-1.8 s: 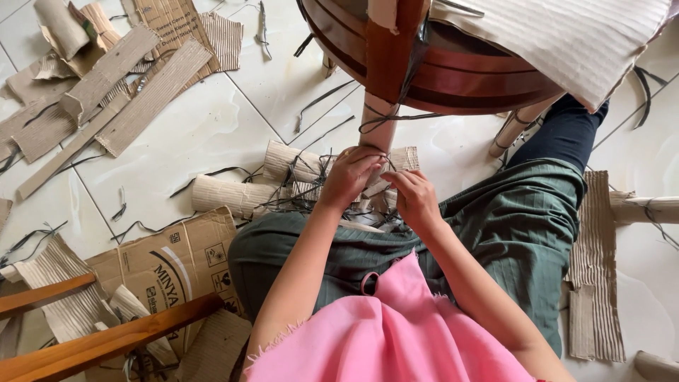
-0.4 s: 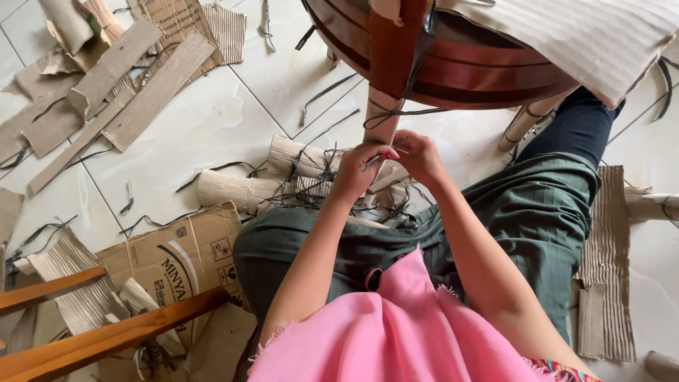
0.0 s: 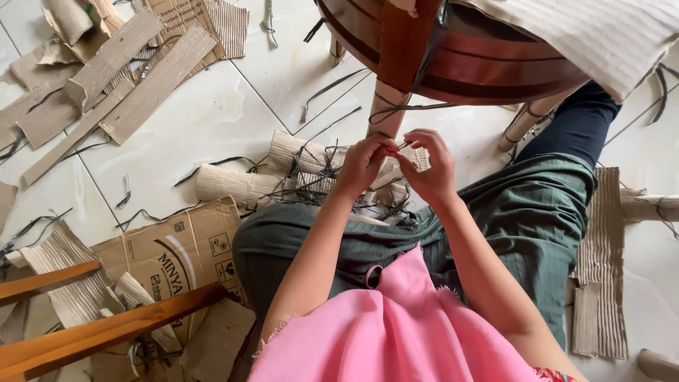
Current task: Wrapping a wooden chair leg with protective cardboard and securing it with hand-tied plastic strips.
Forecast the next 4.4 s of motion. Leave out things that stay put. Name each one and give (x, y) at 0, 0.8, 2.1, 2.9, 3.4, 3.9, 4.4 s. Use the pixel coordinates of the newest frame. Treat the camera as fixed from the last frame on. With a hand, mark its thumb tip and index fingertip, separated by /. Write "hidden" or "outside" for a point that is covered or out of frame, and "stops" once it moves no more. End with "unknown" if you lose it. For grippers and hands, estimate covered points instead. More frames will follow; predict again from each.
black plastic strip: (397, 149) (381, 147) (390, 148) (398, 153) (391, 154) (387, 151) (383, 151)
left hand: (393, 145)/(398, 149) (379, 133)/(372, 127) (388, 155)/(390, 162) (394, 154)/(397, 153) (391, 151)/(398, 151) (384, 148)/(390, 145) (375, 140)/(378, 138)
right hand: (397, 153)/(404, 135) (397, 155)/(391, 155) (402, 130)/(402, 133) (403, 166)/(404, 160) (396, 155)/(397, 148) (397, 148)/(392, 149) (397, 149)/(387, 152)

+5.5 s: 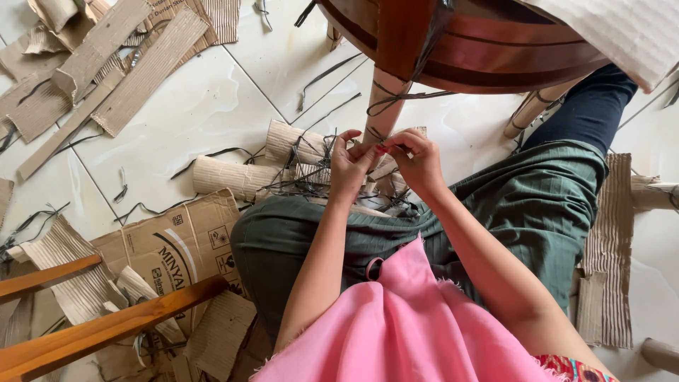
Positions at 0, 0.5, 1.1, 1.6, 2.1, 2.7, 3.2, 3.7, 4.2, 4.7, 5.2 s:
black plastic strip: hidden hidden hidden (320, 168) (312, 175) (386, 183) (448, 157) (442, 151) (444, 142) (416, 124) (404, 134)
small corrugated cardboard scrap: (312, 175) (312, 175) (312, 175) (312, 175) (312, 175) (312, 175) (309, 166) (312, 161) (303, 153) stops
left hand: (382, 146)/(363, 133) (367, 140)/(353, 137) (371, 224)/(371, 218) (368, 221)/(370, 225) (366, 222)/(371, 228) (375, 212)/(381, 201) (380, 203)/(352, 182) (363, 190)/(348, 184) (355, 175)/(353, 169) (337, 139)/(317, 114) (353, 139)/(355, 136)
right hand: (387, 146)/(386, 145) (399, 137)/(402, 132) (377, 218)/(374, 214) (334, 174)/(328, 169) (321, 173)/(320, 171) (402, 185)/(400, 178) (462, 173)/(462, 171) (453, 167)/(449, 162) (460, 154)/(456, 150) (419, 124)/(418, 124) (406, 128)/(406, 127)

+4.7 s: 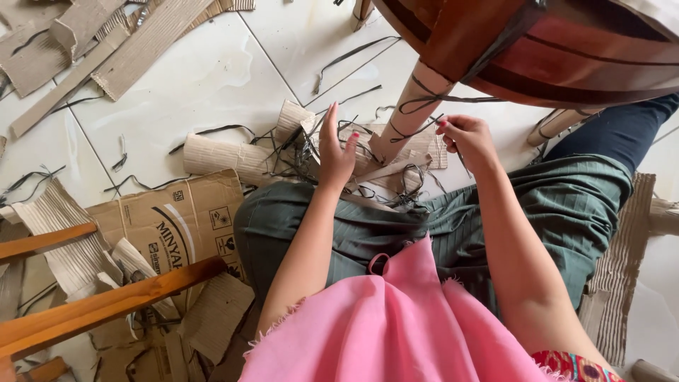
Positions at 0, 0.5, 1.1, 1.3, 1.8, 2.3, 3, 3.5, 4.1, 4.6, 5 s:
black plastic strip: (438, 122) (424, 130) (388, 158) (388, 157) (388, 160) (399, 170) (396, 166) (395, 166) (396, 166) (391, 165) (389, 166)
left hand: (354, 130)/(336, 101) (369, 131)/(372, 128) (365, 144)/(371, 151) (358, 142)/(370, 141) (358, 145)/(362, 147) (390, 169)/(385, 168) (400, 169)/(393, 169) (400, 170)/(395, 172) (394, 170)/(397, 168) (393, 171)/(393, 175) (388, 160)/(389, 158)
right hand: (441, 123)/(439, 122) (426, 125)/(426, 124) (411, 147)/(406, 141) (411, 150)/(407, 143) (409, 154)/(406, 148) (419, 164)/(413, 161) (408, 169)/(401, 150) (401, 167)/(400, 150) (399, 180)/(397, 178) (392, 177)/(393, 161) (394, 171)/(392, 172)

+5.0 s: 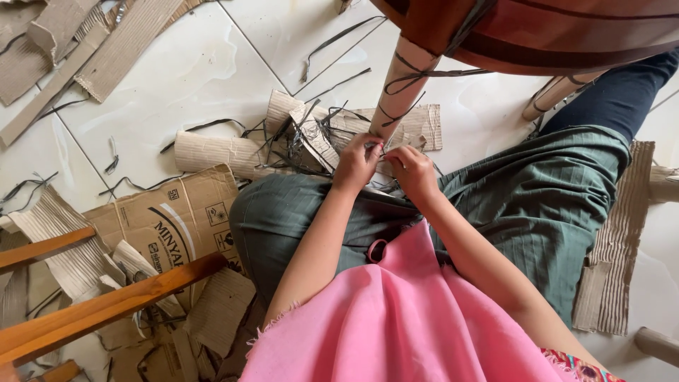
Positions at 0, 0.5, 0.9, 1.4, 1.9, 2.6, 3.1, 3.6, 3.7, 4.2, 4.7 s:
left hand: (381, 144)/(381, 142) (379, 143)/(377, 140) (384, 154)/(376, 154) (360, 149)/(367, 151) (349, 138)/(352, 135) (388, 143)/(382, 143) (392, 144)/(387, 141) stops
right hand: (387, 156)/(385, 156) (385, 156)/(380, 156) (388, 158)/(385, 156) (384, 157)/(379, 158) (406, 141)/(402, 148) (407, 131)/(403, 136) (403, 159)/(400, 153) (391, 164)/(390, 159) (389, 166)/(388, 162) (390, 156)/(393, 152) (403, 146)/(403, 146)

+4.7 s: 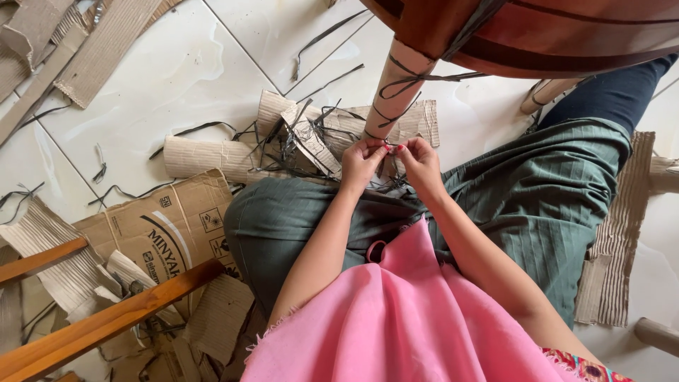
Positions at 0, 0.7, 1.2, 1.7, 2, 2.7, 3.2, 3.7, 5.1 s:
right hand: (398, 146)/(398, 145) (392, 164)/(384, 162) (393, 141)/(391, 142) (390, 140)/(391, 139) (395, 145)/(395, 145) (384, 153)/(388, 147) (387, 150)/(388, 144) (393, 139)/(390, 144) (388, 146)/(389, 141)

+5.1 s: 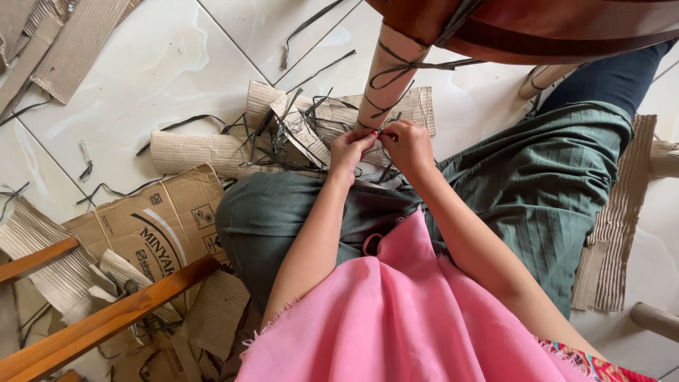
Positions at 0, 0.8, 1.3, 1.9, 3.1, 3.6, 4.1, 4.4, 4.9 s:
black plastic strip: (378, 131) (376, 130) (378, 132) (381, 132) (376, 127) (375, 129) (375, 130) (373, 127) (360, 128)
left hand: (380, 133)/(374, 131) (380, 136)/(375, 130) (378, 136)/(371, 132) (378, 139)/(379, 133) (365, 137)/(360, 135) (376, 136)/(357, 132) (374, 130)/(357, 122) (378, 128)/(358, 121) (364, 124)/(358, 121)
right hand: (383, 137)/(383, 132) (380, 131)/(384, 130) (384, 133)/(385, 127) (384, 137)/(385, 123) (402, 120)/(395, 114) (405, 131)/(409, 106) (401, 149)/(401, 134) (397, 149)/(400, 129) (360, 111)/(372, 100)

